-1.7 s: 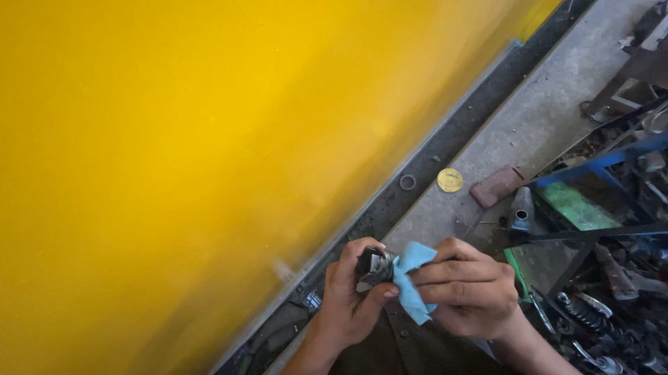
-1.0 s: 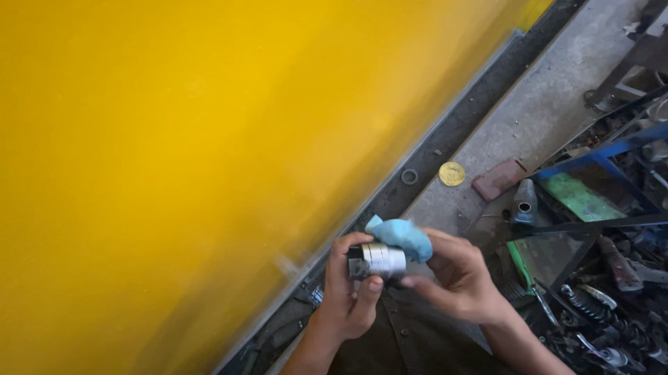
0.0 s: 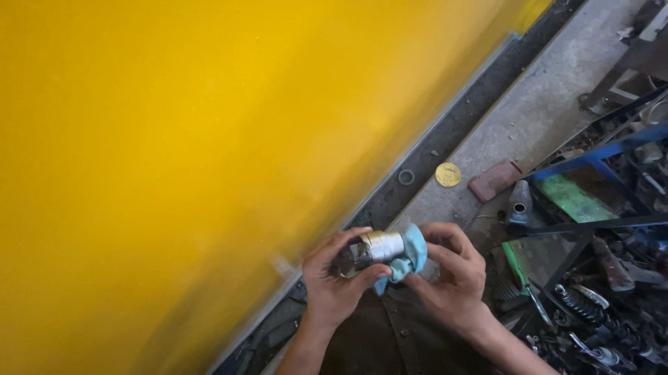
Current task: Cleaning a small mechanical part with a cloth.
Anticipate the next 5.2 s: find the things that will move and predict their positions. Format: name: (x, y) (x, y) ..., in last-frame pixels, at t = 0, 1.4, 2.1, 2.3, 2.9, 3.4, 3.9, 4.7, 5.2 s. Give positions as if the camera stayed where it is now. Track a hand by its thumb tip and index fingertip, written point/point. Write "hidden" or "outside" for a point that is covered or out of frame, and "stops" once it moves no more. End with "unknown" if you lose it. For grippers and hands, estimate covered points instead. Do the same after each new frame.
light blue cloth: (409, 255) (385, 259) (422, 242) (401, 262) (424, 265) (409, 275) (411, 279) (432, 264) (417, 253)
large chrome hex socket: (374, 250) (365, 253) (377, 250) (375, 268) (391, 278) (388, 247) (390, 254) (393, 259) (402, 270)
left hand: (391, 271)/(369, 229) (336, 244)/(367, 234) (389, 264)/(374, 227) (393, 284)/(383, 240) (395, 297)/(391, 262) (391, 272)/(368, 239) (392, 275)/(376, 243) (375, 256)/(392, 240) (385, 253)/(398, 254)
right hand: (401, 268)/(412, 241) (393, 270)/(394, 255) (428, 255)/(431, 233) (399, 285)/(389, 265) (427, 260)/(415, 252) (412, 271)/(412, 259) (412, 278)/(417, 268) (439, 259)/(439, 248) (425, 257)/(419, 245)

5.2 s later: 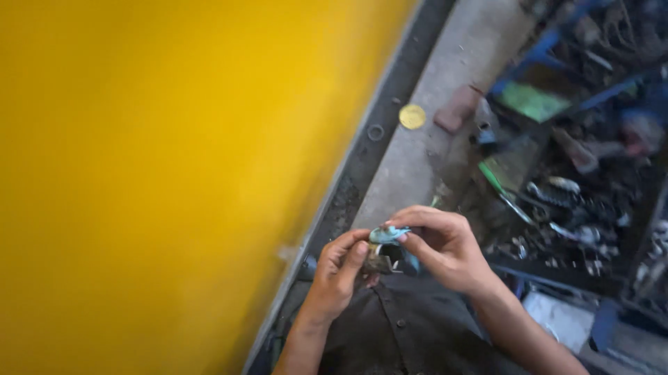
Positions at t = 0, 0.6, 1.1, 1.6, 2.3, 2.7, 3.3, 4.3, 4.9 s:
light blue cloth: (392, 237) (495, 238) (589, 331) outside outside outside outside (595, 344) (469, 306)
large chrome hex socket: (383, 257) (458, 235) (550, 291) outside outside outside outside outside hidden
small chrome socket: hidden hidden outside outside outside outside outside (526, 317) (420, 285)
left hand: (362, 245)/(377, 240) (455, 216)/(472, 219) (566, 304)/(576, 281) outside outside outside outside (580, 298)/(583, 307) (427, 267)/(443, 275)
right hand: (402, 239)/(392, 229) (500, 238)/(494, 223) (599, 331)/(592, 314) outside outside outside outside (574, 341)/(582, 323) (478, 312)/(459, 301)

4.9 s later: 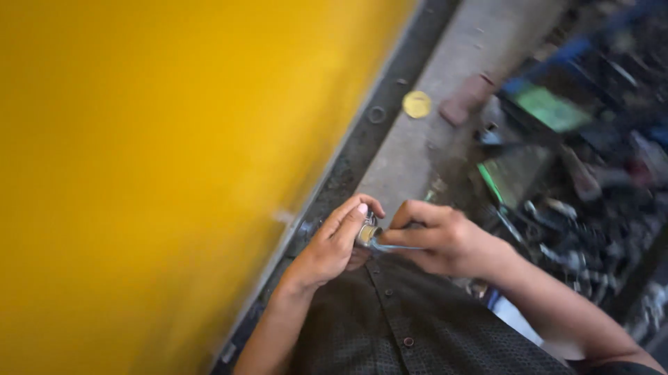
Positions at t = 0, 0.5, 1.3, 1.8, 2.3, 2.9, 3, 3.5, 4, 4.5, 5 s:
light blue cloth: (395, 246) (383, 237) (409, 251) (413, 244) (409, 246) (409, 263) (411, 262) (408, 273) (394, 265) (399, 266) (400, 267)
small chrome socket: (366, 235) (368, 230) (390, 231) (385, 223) (386, 225) (386, 229) (388, 234) (387, 234) (377, 235) (377, 254) (381, 243)
left hand: (364, 210)/(378, 219) (345, 244)/(369, 215) (368, 240)/(388, 219) (359, 237)/(384, 209) (356, 234)/(395, 223) (356, 237)/(389, 224) (357, 239)/(392, 239) (351, 242)/(392, 233) (347, 239)/(374, 225) (353, 247)/(372, 239) (358, 241)/(384, 234)
right hand: (403, 253)/(385, 240) (394, 239)/(388, 237) (418, 254)/(407, 252) (427, 250)/(413, 247) (414, 250)/(414, 244) (415, 268)/(411, 261) (410, 265)/(413, 262) (417, 278)/(410, 277) (409, 262)/(395, 267) (401, 274)/(397, 266) (406, 270)/(399, 272)

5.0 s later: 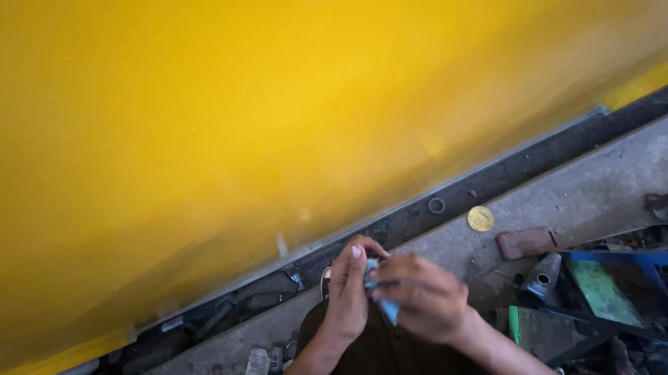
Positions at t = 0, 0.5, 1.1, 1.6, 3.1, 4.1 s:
light blue cloth: (380, 288) (373, 288) (378, 277) (365, 305) (420, 271) (429, 290)
small chrome socket: (368, 271) (357, 261) (349, 280) (338, 301) (388, 266) (405, 286)
left hand: (356, 248)/(379, 258) (333, 242)/(362, 245) (337, 263)/(362, 229) (352, 313)/(347, 255) (389, 277)/(382, 258) (388, 270)/(407, 303)
right hand: (382, 295)/(378, 289) (371, 294)/(369, 290) (375, 280)/(381, 265) (371, 316)/(368, 309) (415, 289)/(426, 267) (423, 324)/(429, 319)

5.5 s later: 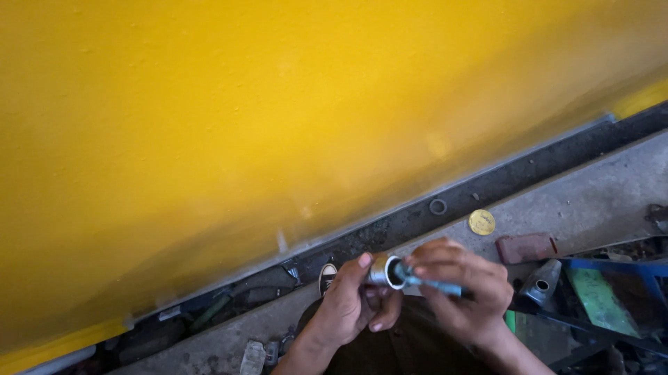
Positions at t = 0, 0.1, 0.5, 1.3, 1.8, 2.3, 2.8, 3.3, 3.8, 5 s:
light blue cloth: (423, 280) (426, 275) (421, 286) (426, 275) (445, 271) (405, 284) (464, 276) (419, 303) (401, 300) (410, 299)
small chrome socket: (386, 271) (389, 272) (384, 266) (393, 269) (383, 271) (374, 264) (382, 283) (383, 281) (368, 269) (378, 270)
left hand: (361, 253)/(394, 285) (364, 253)/(390, 287) (360, 250)/(393, 272) (373, 262)/(391, 280) (358, 260)/(383, 274) (356, 254)/(372, 273) (358, 271)/(378, 291) (370, 271)/(394, 278) (367, 268)/(377, 258) (381, 287)/(380, 257)
right hand: (416, 280)/(420, 270) (419, 272)/(423, 262) (415, 286)/(418, 274) (416, 271)/(420, 264) (442, 266)/(453, 258) (402, 293)/(383, 265) (458, 287)/(446, 267) (412, 314)/(402, 296) (401, 308)/(377, 271) (409, 302)/(386, 270)

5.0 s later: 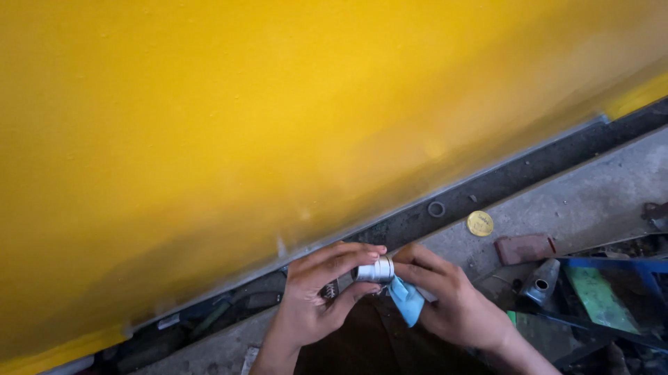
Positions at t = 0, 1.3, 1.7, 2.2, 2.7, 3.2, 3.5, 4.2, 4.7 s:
light blue cloth: (407, 299) (410, 290) (407, 269) (402, 278) (400, 281) (415, 286) (404, 287) (405, 294) (382, 276)
small chrome socket: (375, 270) (370, 270) (371, 291) (359, 277) (376, 281) (382, 282) (369, 282) (368, 281) (363, 276)
left hand: (378, 287)/(376, 256) (377, 272)/(384, 247) (378, 300)/(370, 275) (338, 257)/(355, 246) (362, 263)/(374, 252) (373, 269)/(378, 257) (350, 257)/(361, 259) (346, 260)/(355, 258) (344, 242)/(357, 256)
right hand: (407, 302)/(383, 270) (397, 295)/(395, 271) (414, 277)/(398, 280) (405, 284)/(396, 276) (398, 290)/(395, 279) (395, 288)/(406, 270) (387, 295)/(385, 286) (391, 303)/(386, 290) (385, 290)/(377, 281)

